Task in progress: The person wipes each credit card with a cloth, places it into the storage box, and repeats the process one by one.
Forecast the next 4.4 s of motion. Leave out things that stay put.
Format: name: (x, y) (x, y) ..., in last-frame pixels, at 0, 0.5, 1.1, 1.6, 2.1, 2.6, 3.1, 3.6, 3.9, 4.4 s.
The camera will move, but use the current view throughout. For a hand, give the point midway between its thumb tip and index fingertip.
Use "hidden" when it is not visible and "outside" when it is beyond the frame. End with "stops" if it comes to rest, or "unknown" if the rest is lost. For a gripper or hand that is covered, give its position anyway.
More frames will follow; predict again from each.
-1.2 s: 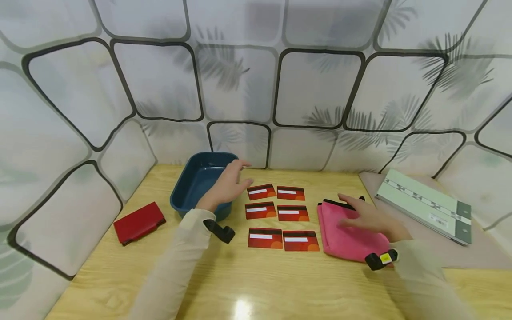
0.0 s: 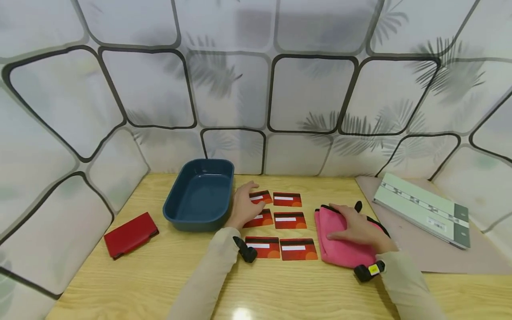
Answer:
red credit card: (261, 197) (261, 197) (261, 197) (263, 196) (259, 197) (261, 196) (263, 190) (269, 197) (269, 198) (287, 202)
left hand: (261, 193) (257, 196) (257, 201) (258, 200) (255, 201) (260, 197) (261, 187) (262, 187) (262, 189) (274, 194)
right hand: (328, 219) (327, 220) (328, 221) (327, 221) (327, 220) (328, 220) (329, 221) (337, 215) (345, 206) (335, 207)

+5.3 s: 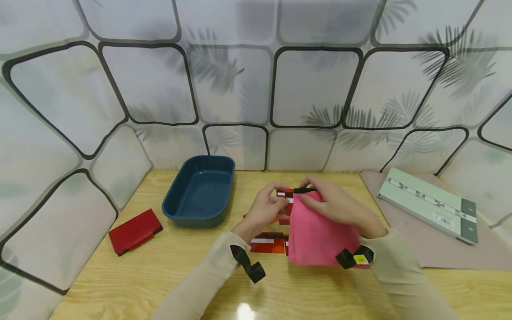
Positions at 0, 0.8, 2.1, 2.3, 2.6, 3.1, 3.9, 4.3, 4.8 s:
red credit card: (286, 197) (286, 205) (301, 202) (301, 200) (302, 206) (287, 201) (290, 210) (295, 211) (298, 203)
pink cloth with black trim: (322, 233) (318, 228) (360, 224) (366, 223) (349, 230) (321, 227) (324, 229) (336, 228) (357, 227)
left hand: (290, 194) (291, 205) (289, 198) (288, 196) (292, 199) (291, 197) (289, 203) (288, 203) (285, 198)
right hand: (299, 196) (293, 201) (336, 193) (339, 190) (323, 194) (299, 194) (302, 203) (315, 200) (336, 199)

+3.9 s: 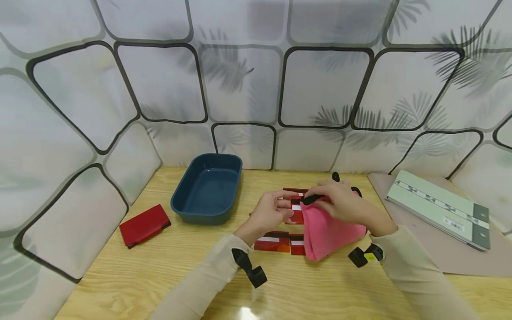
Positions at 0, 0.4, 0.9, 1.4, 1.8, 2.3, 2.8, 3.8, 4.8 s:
red credit card: (296, 210) (302, 211) (305, 203) (307, 204) (295, 204) (295, 201) (300, 202) (298, 199) (303, 203)
pink cloth with black trim: (330, 229) (343, 229) (364, 228) (353, 232) (328, 229) (328, 227) (347, 220) (353, 233) (351, 235)
left hand: (296, 202) (295, 203) (291, 197) (297, 198) (297, 200) (295, 198) (286, 196) (285, 197) (291, 202)
right hand: (308, 203) (321, 200) (343, 200) (331, 200) (306, 202) (306, 200) (328, 189) (339, 203) (334, 205)

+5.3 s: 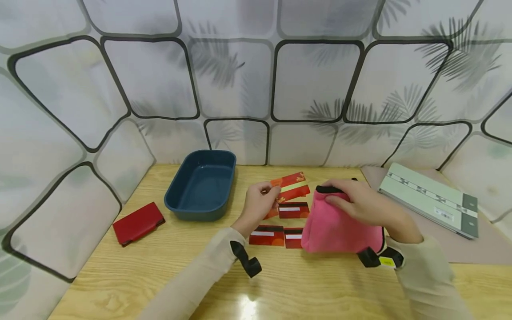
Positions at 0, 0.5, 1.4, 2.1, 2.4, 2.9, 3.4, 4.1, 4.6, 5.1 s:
red credit card: (290, 188) (293, 194) hidden (295, 193) (294, 189) (291, 194) (279, 192) (283, 196) (288, 195) (291, 195)
pink cloth with black trim: (340, 226) (330, 226) (315, 221) (334, 214) (340, 208) (326, 216) (309, 219) (313, 219) (325, 213) (330, 212)
left hand: (280, 194) (287, 190) (291, 196) (285, 190) (280, 188) (284, 190) (283, 189) (284, 192) (281, 191) (278, 193)
right hand: (321, 196) (308, 195) (296, 192) (316, 185) (325, 179) (312, 185) (288, 195) (294, 193) (307, 186) (314, 183)

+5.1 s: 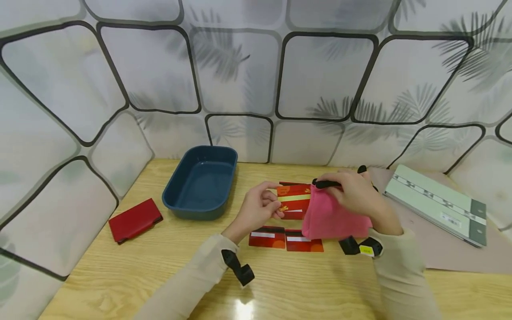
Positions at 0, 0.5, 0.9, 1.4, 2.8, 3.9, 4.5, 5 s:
red credit card: (294, 197) (296, 198) (293, 198) (287, 201) (287, 204) (293, 203) (285, 210) (284, 207)
pink cloth with black trim: (335, 216) (345, 222) (331, 231) (324, 232) (323, 225) (338, 237) (317, 232) (318, 229)
left hand: (281, 194) (281, 194) (281, 195) (283, 196) (282, 201) (279, 197) (288, 204) (286, 202)
right hand: (319, 185) (329, 191) (317, 197) (301, 203) (304, 199) (315, 206) (295, 205) (300, 199)

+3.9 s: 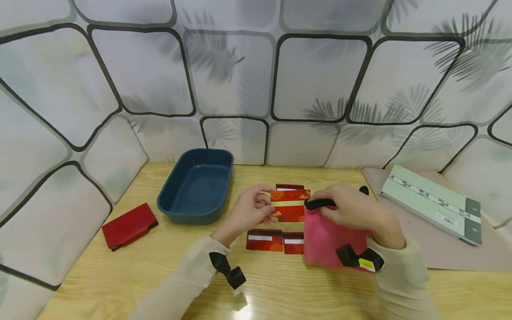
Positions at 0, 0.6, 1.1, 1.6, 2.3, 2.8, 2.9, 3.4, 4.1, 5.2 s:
red credit card: (290, 204) (282, 212) (281, 209) (291, 205) (285, 191) (238, 163) (227, 157) (209, 160) (210, 171) (209, 179)
pink cloth with black trim: (335, 238) (315, 234) (315, 231) (331, 223) (339, 216) (333, 218) (332, 218) (329, 222) (332, 219) (344, 218)
left hand: (276, 199) (285, 206) (283, 204) (279, 199) (269, 189) (221, 160) (209, 154) (193, 157) (199, 162) (259, 179)
right hand: (312, 208) (292, 207) (297, 200) (316, 193) (324, 184) (319, 187) (316, 189) (312, 194) (317, 189) (329, 188)

